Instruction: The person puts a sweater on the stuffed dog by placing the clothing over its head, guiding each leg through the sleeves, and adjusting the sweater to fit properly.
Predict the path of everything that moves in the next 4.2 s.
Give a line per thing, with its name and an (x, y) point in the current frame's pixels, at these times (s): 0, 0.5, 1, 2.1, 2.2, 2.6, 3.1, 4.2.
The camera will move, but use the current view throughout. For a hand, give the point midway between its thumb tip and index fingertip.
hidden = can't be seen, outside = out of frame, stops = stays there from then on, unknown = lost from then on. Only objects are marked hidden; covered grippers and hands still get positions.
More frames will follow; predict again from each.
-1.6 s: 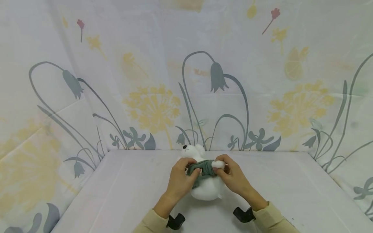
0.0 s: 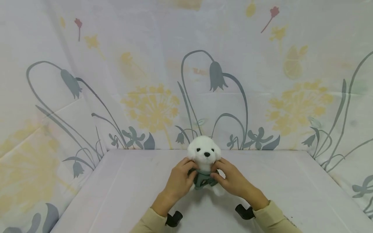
right hand: (213, 173) (215, 169) (210, 166) (207, 167) (207, 167) (206, 169) (208, 168) (209, 173)

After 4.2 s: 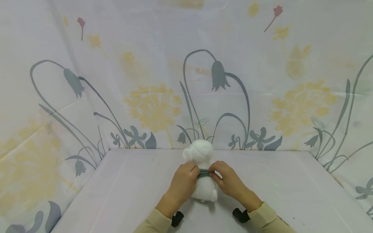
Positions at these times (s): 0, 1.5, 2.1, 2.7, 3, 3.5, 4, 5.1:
white stuffed dog: (202, 171) (206, 183) (208, 186) (207, 183) (208, 186) (208, 190) (207, 189) (205, 181)
small green sweater: (203, 173) (208, 185) (208, 190) (208, 185) (208, 191) (208, 195) (206, 194) (207, 188)
left hand: (199, 173) (204, 177) (204, 178) (205, 174) (205, 182) (207, 195) (198, 169) (189, 160)
right hand: (211, 173) (211, 176) (210, 177) (212, 173) (216, 180) (220, 196) (218, 174) (209, 158)

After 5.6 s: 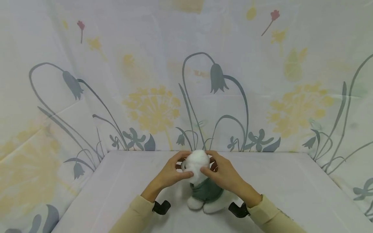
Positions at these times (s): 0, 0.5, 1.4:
white stuffed dog: (204, 182) (203, 180) (198, 177)

